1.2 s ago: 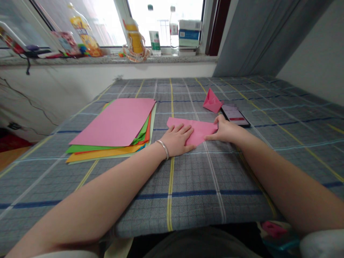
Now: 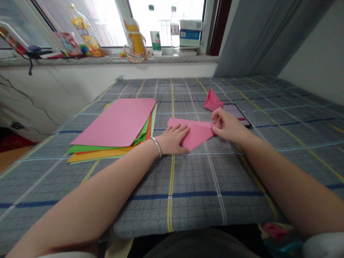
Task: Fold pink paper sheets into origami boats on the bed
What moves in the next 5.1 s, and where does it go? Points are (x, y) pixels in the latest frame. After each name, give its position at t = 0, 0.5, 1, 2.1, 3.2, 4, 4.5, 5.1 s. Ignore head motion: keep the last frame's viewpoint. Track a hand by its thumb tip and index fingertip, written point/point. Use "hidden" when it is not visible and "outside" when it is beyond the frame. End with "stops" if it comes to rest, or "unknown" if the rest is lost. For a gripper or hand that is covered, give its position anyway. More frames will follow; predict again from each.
pink paper sheet, partly folded: (192, 133) (191, 133) (193, 128) (194, 125) (192, 96) (193, 123) stops
left hand: (189, 152)/(190, 129) (184, 153)/(194, 131) (193, 140)/(190, 138) (190, 129)/(187, 130) (180, 116)/(179, 119) (194, 135)/(192, 136) (194, 137)/(191, 136) (191, 133)/(185, 133)
right hand: (212, 129)/(211, 122) (199, 145)/(195, 144) (201, 135)/(199, 136) (205, 130)/(204, 132) (212, 120)/(215, 113) (194, 133)/(197, 134) (194, 134)/(196, 136) (196, 132)/(199, 133)

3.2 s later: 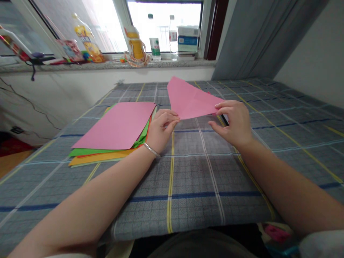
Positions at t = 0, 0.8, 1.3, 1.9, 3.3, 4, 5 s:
pink paper sheet, partly folded: (190, 100) (191, 125) (192, 125) (194, 126) (190, 129) (192, 130) (185, 140)
left hand: (179, 119)/(178, 122) (192, 137)/(191, 138) (193, 139)/(190, 139) (189, 136)/(184, 136) (169, 129)/(169, 130) (172, 132)/(179, 126) unknown
right hand: (210, 123)/(212, 116) (192, 135)/(195, 136) (192, 137)/(195, 138) (195, 135)/(197, 135) (195, 146)/(194, 145) (201, 128)/(195, 125) (194, 148)/(191, 136)

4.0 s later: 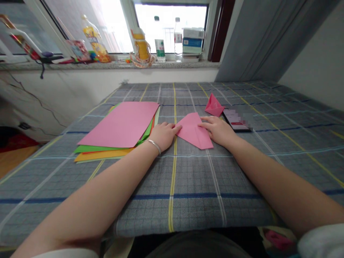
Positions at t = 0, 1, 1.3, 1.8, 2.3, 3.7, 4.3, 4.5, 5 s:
pink paper sheet, partly folded: (194, 130) (187, 141) (188, 139) (193, 140) (195, 140) (194, 139) stops
right hand: (203, 129)/(197, 126) (196, 148)/(194, 137) (202, 130)/(201, 130) (205, 131)/(205, 131) (202, 136)/(201, 133) (203, 140)/(202, 142) (200, 135)/(202, 135) stops

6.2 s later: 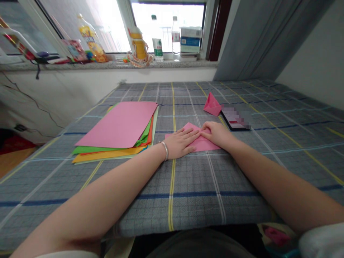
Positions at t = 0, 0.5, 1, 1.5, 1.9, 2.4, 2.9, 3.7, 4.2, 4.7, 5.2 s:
right hand: (202, 132)/(203, 131) (213, 135)/(211, 130) (215, 140)/(225, 140) (219, 136)/(225, 139) (197, 136)/(194, 128) (195, 139)/(195, 123) (199, 140)/(200, 120) (214, 139)/(208, 119) (219, 139)/(207, 121) (219, 139)/(207, 126) (210, 125)/(207, 130)

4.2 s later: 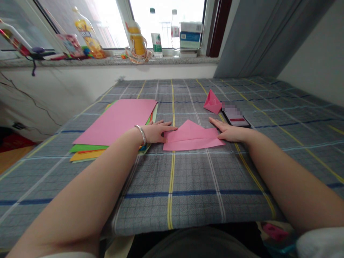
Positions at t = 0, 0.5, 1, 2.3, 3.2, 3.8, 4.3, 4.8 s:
pink paper sheet, partly folded: (192, 136) (192, 136) (193, 135) (200, 120) (203, 117) (202, 120) (199, 114) (193, 121)
left hand: (165, 141)/(177, 129) (165, 141)/(177, 129) (162, 140)/(177, 129) (195, 135)/(197, 125) (194, 137)/(200, 122) (182, 129)/(192, 123) (176, 116)/(180, 118) (173, 120)/(171, 113)
right hand: (219, 137)/(207, 118) (219, 137)/(207, 124) (210, 123)/(207, 128) (207, 122)/(206, 121) (199, 126)/(195, 121) (204, 126)/(210, 110) (210, 118)/(213, 115) (212, 116)/(210, 117)

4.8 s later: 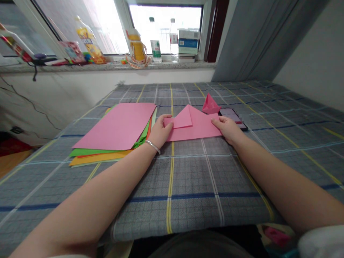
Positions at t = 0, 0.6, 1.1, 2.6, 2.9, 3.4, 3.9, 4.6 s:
pink paper sheet, partly folded: (192, 125) (191, 138) (192, 141) (192, 136) (190, 135) (188, 134) stops
left hand: (172, 123)/(170, 117) (174, 131)/(176, 129) (178, 134)/(177, 133) (190, 144)/(192, 143) (187, 145)/(186, 143) (182, 138)/(181, 138) (181, 139)/(177, 138) (173, 145)/(167, 140)
right hand: (210, 120)/(208, 120) (208, 131)/(210, 133) (207, 133)/(207, 132) (199, 145)/(196, 145) (198, 138)/(200, 141) (194, 136)/(196, 135) stops

